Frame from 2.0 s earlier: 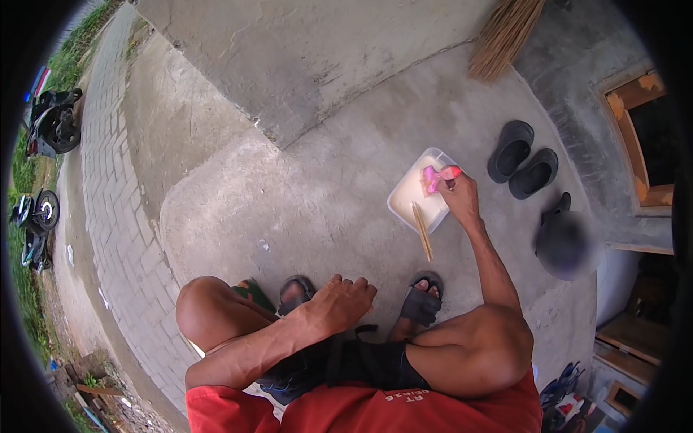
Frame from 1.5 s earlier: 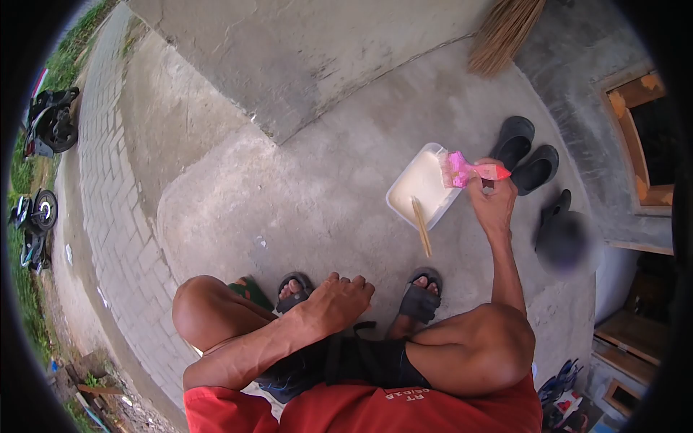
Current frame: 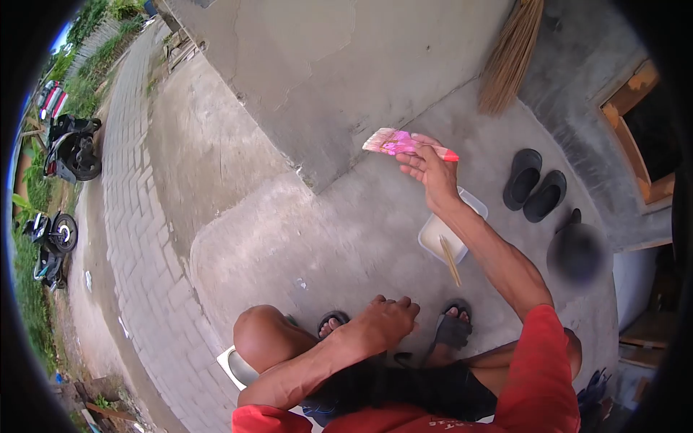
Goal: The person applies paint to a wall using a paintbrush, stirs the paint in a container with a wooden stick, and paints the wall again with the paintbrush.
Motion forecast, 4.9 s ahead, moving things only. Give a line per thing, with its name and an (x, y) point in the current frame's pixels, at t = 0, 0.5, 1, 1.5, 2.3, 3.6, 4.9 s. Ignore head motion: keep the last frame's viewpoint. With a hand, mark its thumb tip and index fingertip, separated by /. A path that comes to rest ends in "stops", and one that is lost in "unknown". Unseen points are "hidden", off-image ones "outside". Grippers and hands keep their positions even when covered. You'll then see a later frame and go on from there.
pink paintbrush: (405, 145) (385, 147) (376, 118) (360, 79) (366, 119) (379, 173) (363, 160)
green square tin can: (241, 367) (241, 367) (241, 367) (241, 367) (253, 364) (238, 387) (238, 387)
left hand: (411, 331)/(406, 317) (403, 328)/(397, 314) (416, 326)/(404, 315) (195, 311)/(191, 295) (234, 384)/(247, 381) (218, 408)/(214, 407) (375, 293)/(371, 276)
right hand: (419, 145)/(412, 136) (391, 148)/(392, 138) (392, 131)/(389, 116) (381, 94)/(376, 75) (382, 133)/(378, 117) (382, 176)/(382, 168) (367, 162)/(366, 154)

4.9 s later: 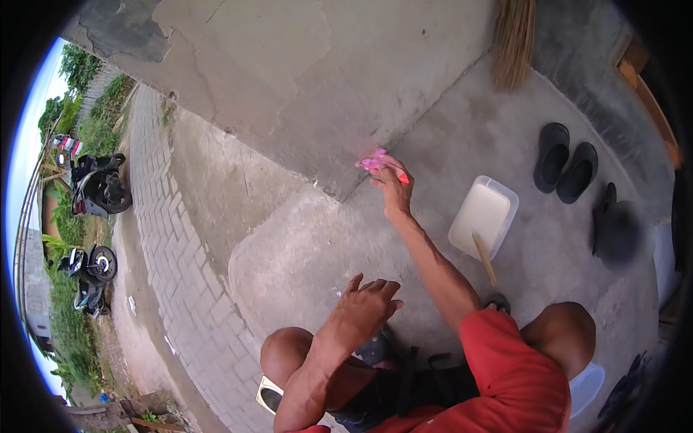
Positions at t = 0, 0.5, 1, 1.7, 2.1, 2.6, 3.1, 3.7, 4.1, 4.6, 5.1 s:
pink paintbrush: (379, 163) (353, 117) (296, 35) outside (288, 66) (293, 98) hidden (132, 2) (190, 31) outside hidden
left hand: (399, 305)/(396, 286) (410, 315)/(402, 299) (417, 324)/(410, 306) (420, 323)/(412, 306) (427, 321)/(419, 304) (425, 322)/(419, 305) (427, 319)/(421, 301) (424, 322)/(419, 303) stops
right hand: (383, 165)/(382, 156) (360, 119)/(353, 109) (319, 53)/(309, 32) outside (330, 67)/(302, 75) (341, 118)/(329, 121) unknown

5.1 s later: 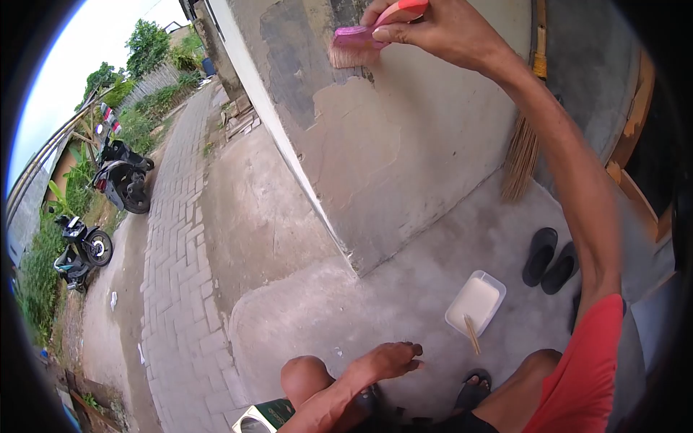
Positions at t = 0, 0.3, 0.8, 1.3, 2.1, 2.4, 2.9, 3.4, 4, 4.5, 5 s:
pink paintbrush: (363, 37) (373, 80) (385, 53) (357, 97) (365, 129) (352, 43) (388, 205) (377, 152) (393, 243) (411, 264) (391, 265)
right hand: (383, 33)/(378, 30) (401, 103)/(384, 92) (401, 65)/(397, 53) (384, 111)/(377, 99) (392, 151)/(374, 144) (388, 59)/(367, 46) (409, 228)/(397, 221) (402, 166)/(387, 162) (405, 264)/(401, 262) (412, 267)/(413, 263) (391, 269)/(395, 266)

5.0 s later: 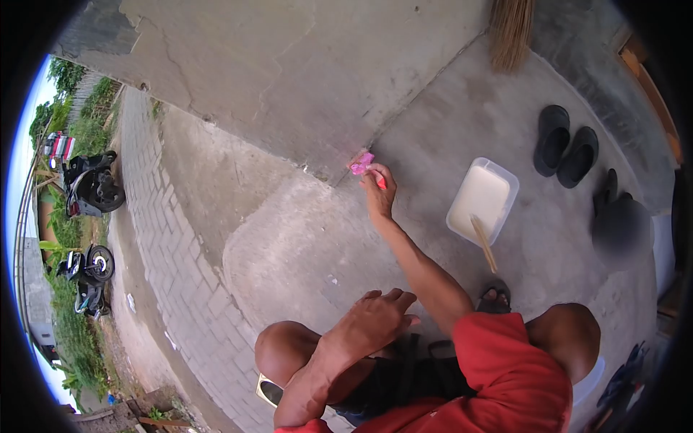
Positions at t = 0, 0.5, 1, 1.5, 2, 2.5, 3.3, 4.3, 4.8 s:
pink paintbrush: (365, 167) (355, 177) (301, 155) (329, 181) (324, 187) (344, 196) (330, 194) (330, 198) (334, 182)
left hand: (417, 321)/(412, 299) (415, 319)/(411, 300) (415, 330)/(411, 314) (415, 346)/(405, 330) (412, 343)/(400, 329) (414, 343)/(401, 330) (413, 343)/(402, 328) (413, 337)/(403, 322) (416, 338)/(406, 322)
right hand: (366, 171)/(370, 166) (360, 190)/(363, 184) (304, 177)/(311, 165) (338, 203)/(340, 194) (338, 208)/(337, 202) (363, 205)/(352, 205) (355, 204)/(346, 207) (357, 206)/(347, 209) (358, 191)/(349, 195)

